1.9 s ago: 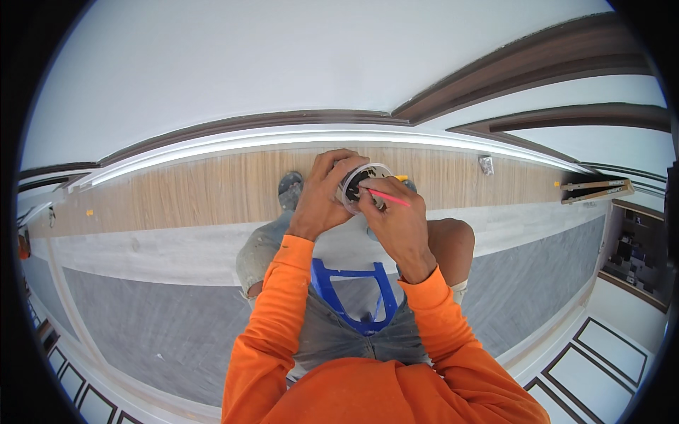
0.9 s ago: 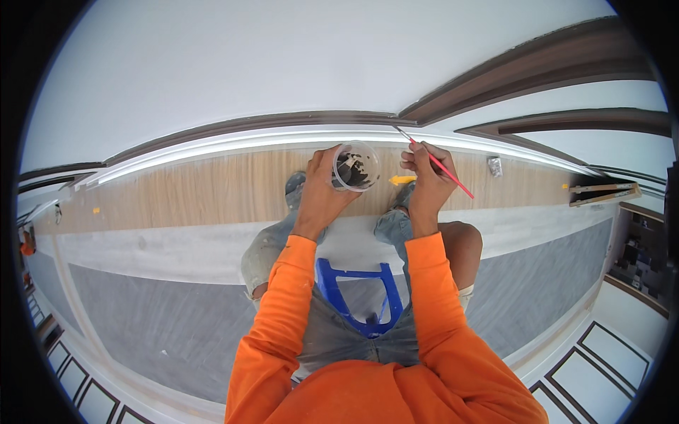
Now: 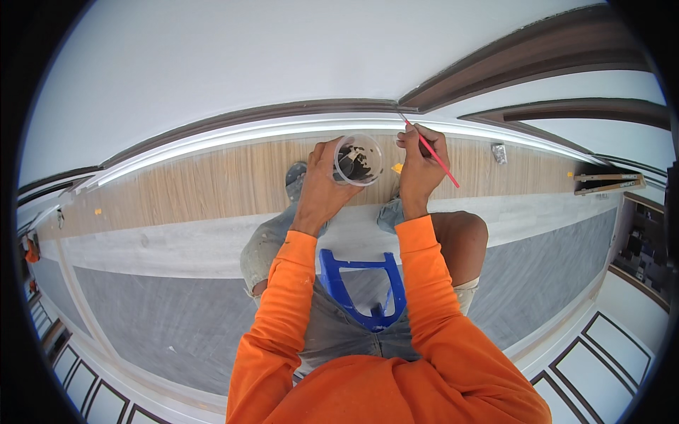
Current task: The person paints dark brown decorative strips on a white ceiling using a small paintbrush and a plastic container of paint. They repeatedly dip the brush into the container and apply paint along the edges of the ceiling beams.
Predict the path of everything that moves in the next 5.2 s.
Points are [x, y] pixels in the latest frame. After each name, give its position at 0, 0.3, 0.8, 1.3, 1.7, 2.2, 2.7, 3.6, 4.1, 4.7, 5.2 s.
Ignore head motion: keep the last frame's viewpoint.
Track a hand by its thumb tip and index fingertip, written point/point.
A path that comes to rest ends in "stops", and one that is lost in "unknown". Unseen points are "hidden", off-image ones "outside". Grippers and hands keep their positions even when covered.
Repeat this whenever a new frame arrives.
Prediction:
clear plastic paint cup: [359, 160] [359, 160] [358, 161] [358, 161] [353, 160] [340, 186] [328, 185] stops
small pink paintbrush: [429, 148] [426, 147] [429, 147] [428, 146] [415, 149] [353, 147] [350, 143] [360, 144] [347, 145] stops
left hand: [364, 181]/[348, 140] [364, 181]/[347, 140] [364, 182]/[346, 140] [363, 182]/[345, 140] [357, 179]/[341, 140] [340, 204]/[333, 167] [328, 208]/[319, 171] stops
right hand: [412, 128]/[414, 127] [408, 129]/[410, 127] [410, 127]/[411, 128] [409, 127]/[411, 128] [398, 132]/[401, 130] [334, 136]/[330, 123] [331, 129]/[329, 117] [339, 129]/[338, 117] [327, 128]/[326, 116] stops

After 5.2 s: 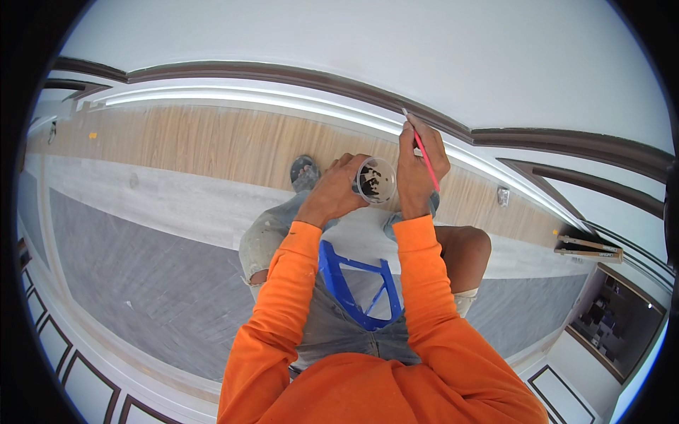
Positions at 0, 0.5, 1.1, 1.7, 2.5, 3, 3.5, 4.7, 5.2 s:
small pink paintbrush: [422, 148] [428, 151] [431, 150] [418, 138] [419, 135] [422, 132] [434, 136] [437, 135] [468, 191]
right hand: [408, 128]/[411, 115] [415, 130]/[418, 118] [418, 129]/[420, 117] [400, 119]/[401, 109] [400, 116]/[401, 107] [405, 114]/[405, 106] [412, 117]/[414, 109] [417, 118]/[416, 111] [451, 175]/[450, 170]

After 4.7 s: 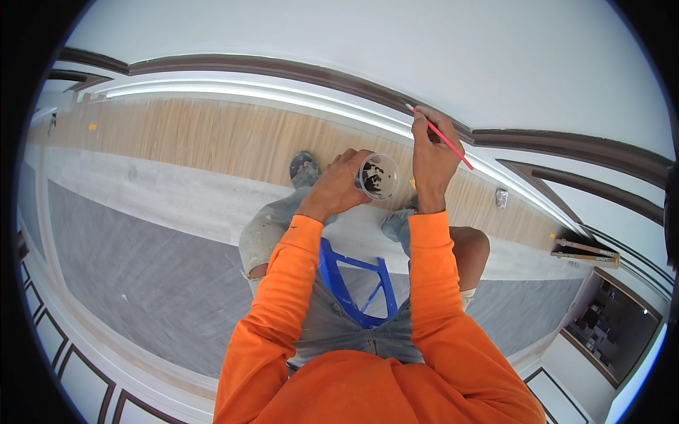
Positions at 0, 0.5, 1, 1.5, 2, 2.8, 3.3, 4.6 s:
clear plastic paint cup: [377, 176] [383, 176] [376, 222] [368, 315] [346, 380] [350, 375] [336, 377] [337, 288]
small pink paintbrush: [440, 135] [469, 191] [462, 284] [451, 352] [427, 403] [396, 406] [382, 406] [478, 281]
left hand: [371, 198]/[371, 160] [376, 198]/[379, 158] [380, 242]/[377, 198] [375, 324]/[369, 299] [360, 383]/[341, 367] [359, 371]/[353, 369] [343, 371]/[337, 373] [339, 297]/[330, 264]
right hand: [421, 118]/[420, 111] [453, 175]/[451, 170] [436, 277]/[439, 273] [423, 354]/[425, 348] [396, 404]/[399, 404] [374, 409]/[376, 408] [363, 407]/[363, 407] [504, 289]/[491, 281]

